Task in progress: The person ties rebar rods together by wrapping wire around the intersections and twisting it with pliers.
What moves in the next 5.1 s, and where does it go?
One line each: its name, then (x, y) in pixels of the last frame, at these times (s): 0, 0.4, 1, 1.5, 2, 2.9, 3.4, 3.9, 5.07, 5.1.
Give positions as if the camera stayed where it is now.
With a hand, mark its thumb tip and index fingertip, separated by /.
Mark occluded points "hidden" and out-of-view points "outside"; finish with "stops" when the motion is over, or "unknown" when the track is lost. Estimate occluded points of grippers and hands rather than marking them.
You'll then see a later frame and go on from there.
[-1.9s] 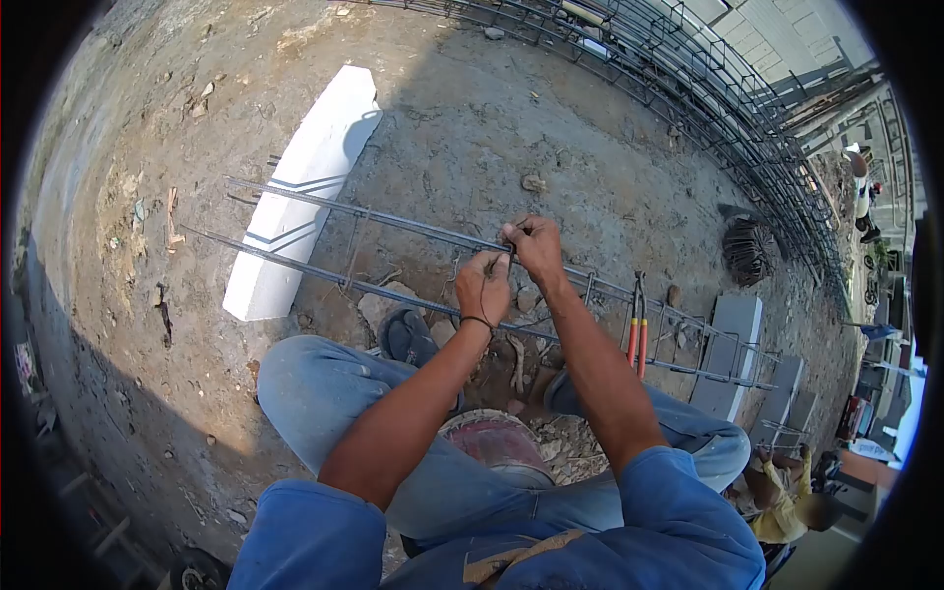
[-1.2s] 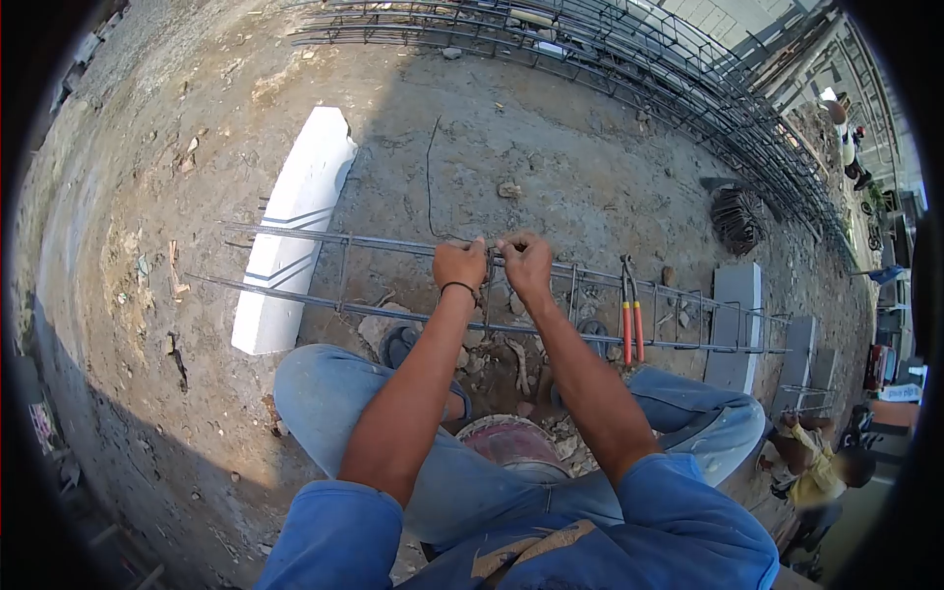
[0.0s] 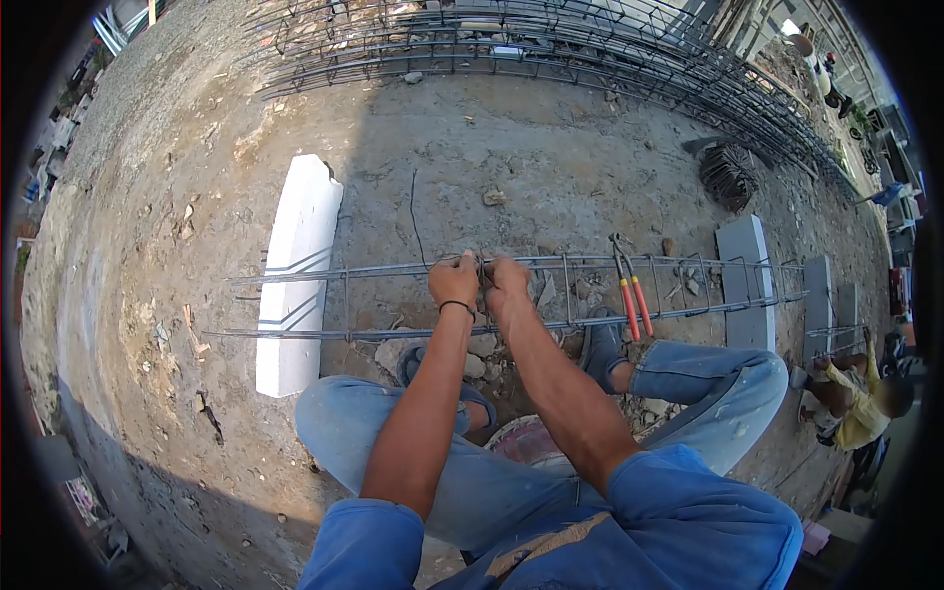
red and yellow handled pliers: (630, 285) (630, 285) (630, 285) (630, 285) (630, 285) (630, 285) (623, 279) (570, 238) (496, 222) (492, 225)
thin tie wire: (416, 224) (424, 225) (455, 214) (479, 195) (511, 213) (483, 263) (508, 254) (506, 256) (509, 250) (510, 250)
left hand: (469, 252)/(471, 265) (468, 252)/(472, 265) (483, 263)/(469, 263) (500, 271)/(480, 257) (475, 274)/(480, 257) (472, 261)/(473, 266) stops
right hand: (488, 262)/(490, 254) (514, 247)/(514, 242) (488, 257)/(486, 253) (496, 265)/(485, 253) (498, 273)/(488, 261) (489, 262)/(490, 255) (617, 311)/(634, 286) (584, 235)/(585, 222) (506, 205)/(503, 200) (500, 205)/(497, 201)

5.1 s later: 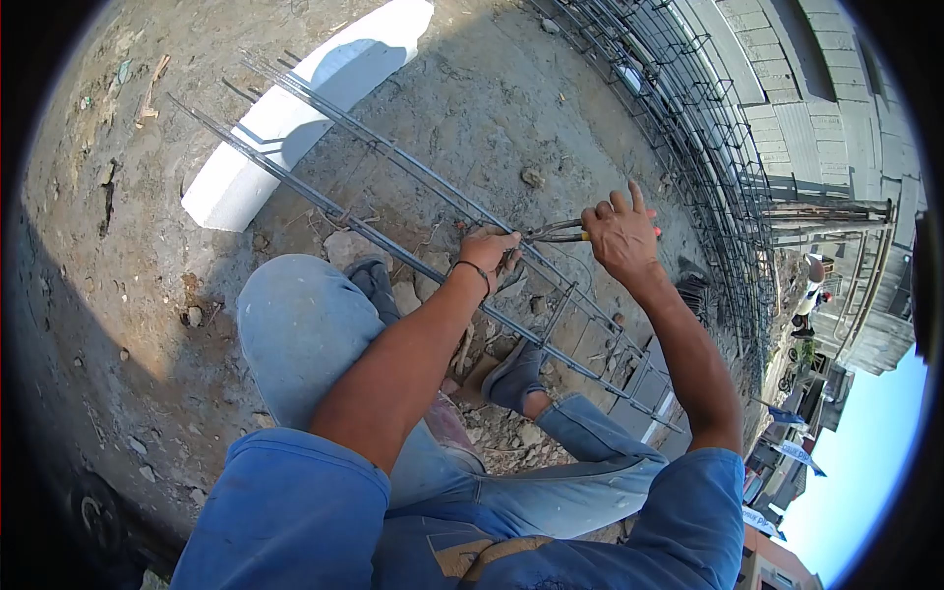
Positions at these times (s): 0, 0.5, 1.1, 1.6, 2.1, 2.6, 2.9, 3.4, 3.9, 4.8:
red and yellow handled pliers: (580, 230) (576, 249) (580, 241) (580, 240) (579, 235) (575, 231) (568, 226) (577, 241) (575, 236) (576, 252)
thin tie wire: (553, 251) (534, 248) (541, 242) (541, 234) (543, 235) (567, 230) (563, 223) (589, 220) (581, 200) (581, 205)
left hand: (516, 234)/(512, 236) (510, 235)/(508, 235) (512, 236)/(510, 235) (574, 281)/(542, 252) (591, 247)/(560, 254) (577, 228)/(594, 233) (571, 222)/(588, 227) (549, 212)/(565, 219) (542, 215)/(567, 223) (554, 212)/(574, 219)
right hand: (597, 219)/(595, 213) (581, 256)/(594, 252) (597, 260)/(597, 236) (587, 231)/(617, 259) (613, 265)/(622, 257) (618, 248)/(611, 220) (604, 226)/(604, 199) (601, 267)/(616, 270) (612, 239)/(601, 217) (598, 273)/(615, 272)

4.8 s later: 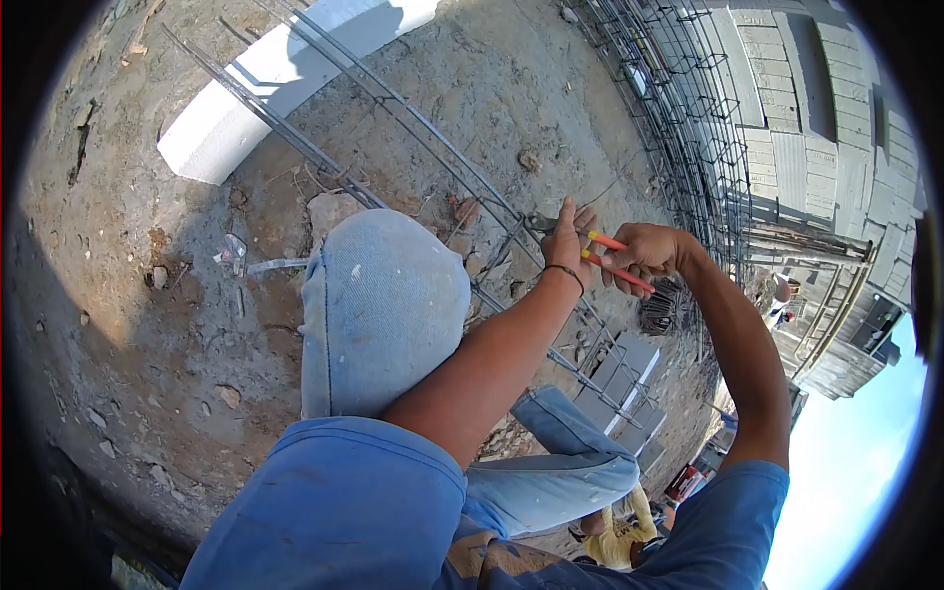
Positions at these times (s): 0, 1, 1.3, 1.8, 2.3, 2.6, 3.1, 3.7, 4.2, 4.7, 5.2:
red and yellow handled pliers: (588, 246) (618, 295) (572, 367) (434, 135) (393, 62) (429, 162) (421, 170) (561, 307) (552, 312) (542, 318) (542, 318)
thin tie wire: (593, 199) (611, 225) (472, 17) hidden hidden hidden hidden outside (636, 384) (534, 411) (541, 427)
left hand: (563, 202)/(581, 211) (607, 215)/(598, 238) (468, 9)/(505, 56) unknown
right hand: (605, 269)/(618, 270) (609, 318)/(593, 294) (568, 441)/(540, 364) (454, 149)/(465, 145) (416, 141)/(425, 133) (447, 202)/(454, 197) (437, 206)/(448, 197) (536, 327)/(556, 330) (644, 406)/(632, 375) (562, 417)/(541, 411) (548, 431)/(541, 417)

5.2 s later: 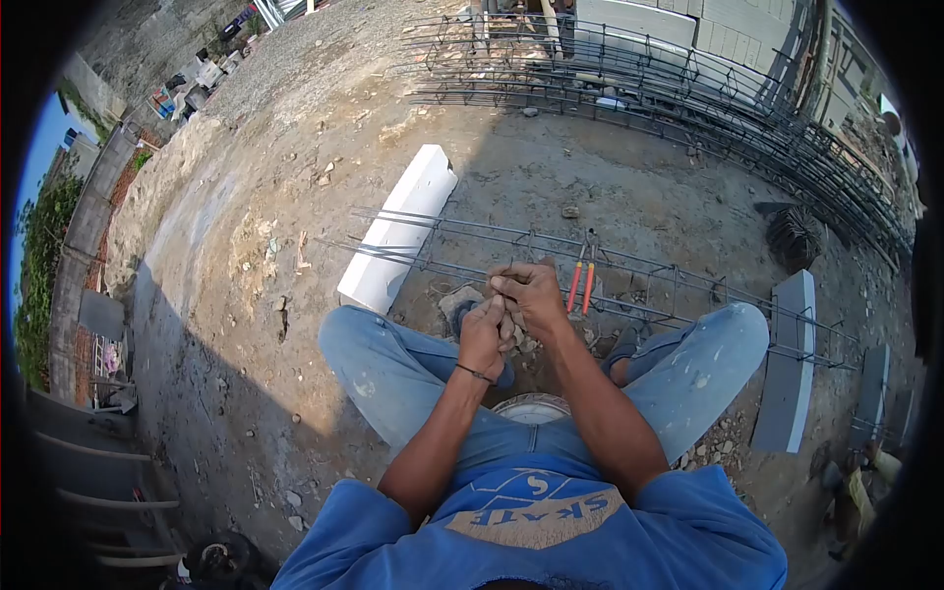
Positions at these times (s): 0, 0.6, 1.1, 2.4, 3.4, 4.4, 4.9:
thin tie wire: (501, 283) (443, 308) (423, 290) (429, 263) (423, 262) (435, 269) (444, 277)
left hand: (497, 296)/(510, 310) (433, 299)/(445, 290) (418, 287)/(424, 279) (424, 274)/(426, 270) (424, 265)/(424, 264) (428, 264)/(429, 266) (435, 263)/(434, 267)
right hand: (496, 277)/(491, 273) (452, 319)/(450, 304) (422, 299)/(419, 299) (425, 248)/(430, 243) (422, 256)/(425, 255) (438, 267)/(439, 267) (447, 278)/(446, 278)

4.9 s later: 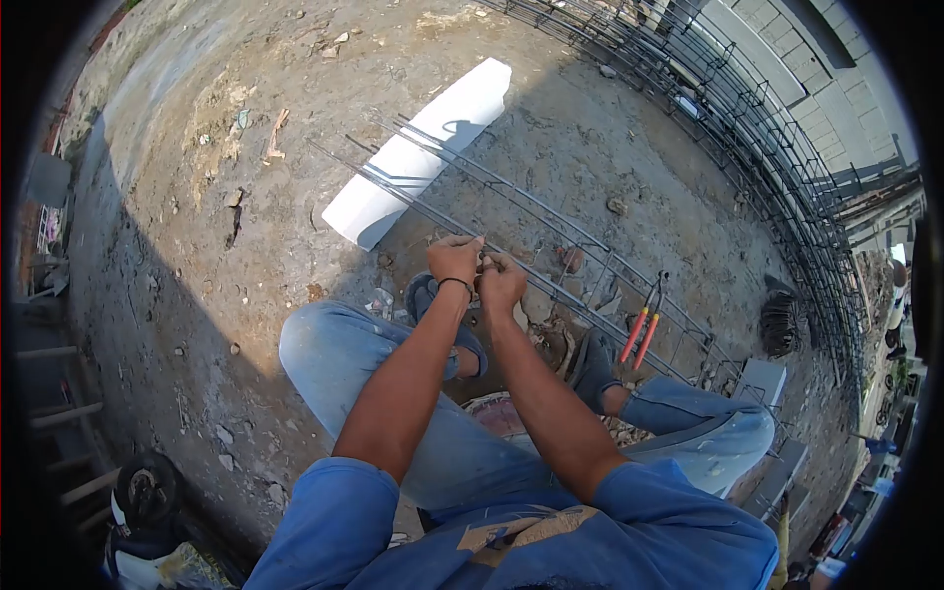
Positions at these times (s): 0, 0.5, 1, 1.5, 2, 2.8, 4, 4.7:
thin tie wire: (484, 258) (476, 252) (482, 247) (481, 232) (480, 235) (478, 231) (469, 242) (455, 244)
left hand: (479, 237)/(474, 240) (476, 235)/(473, 239) (476, 239)/(475, 250) (471, 229)/(472, 242) (471, 232)/(470, 245) (493, 240)/(492, 243) (468, 237)/(465, 241) (521, 270)/(499, 255)
right hand: (486, 259)/(482, 256) (487, 242)/(490, 237) (487, 253)/(487, 234) (490, 237)/(486, 227) (494, 234)/(487, 229) (479, 261)/(482, 243) (623, 324)/(656, 314) (626, 317)/(632, 314)

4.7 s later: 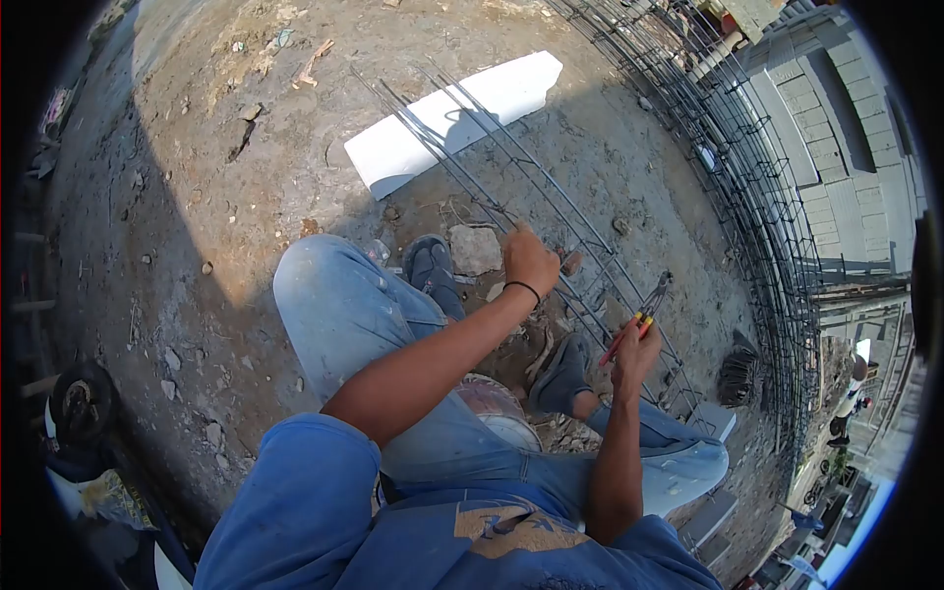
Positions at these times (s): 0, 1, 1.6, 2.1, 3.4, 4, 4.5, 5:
red and yellow handled pliers: (643, 320) (476, 258) (488, 262) (509, 259) (532, 265) (557, 191) (557, 191) (561, 235)
thin tie wire: (487, 214) (487, 214) (479, 210) (471, 209) (481, 209) (461, 210) (466, 213) (485, 211)
left hand: (543, 254)/(525, 234) (551, 248)/(517, 226) (554, 235)/(539, 235) (558, 232)/(544, 241) (531, 222)/(541, 236) (470, 207)/(493, 227) (482, 195)/(491, 210) (499, 201)/(505, 212)
right hand: (626, 323)/(630, 322) (479, 277)/(458, 248) (506, 265)/(480, 260) (505, 266)/(498, 271) (525, 285)/(525, 293) (574, 179)/(580, 178) (565, 182)/(568, 179) (566, 259)/(578, 264)

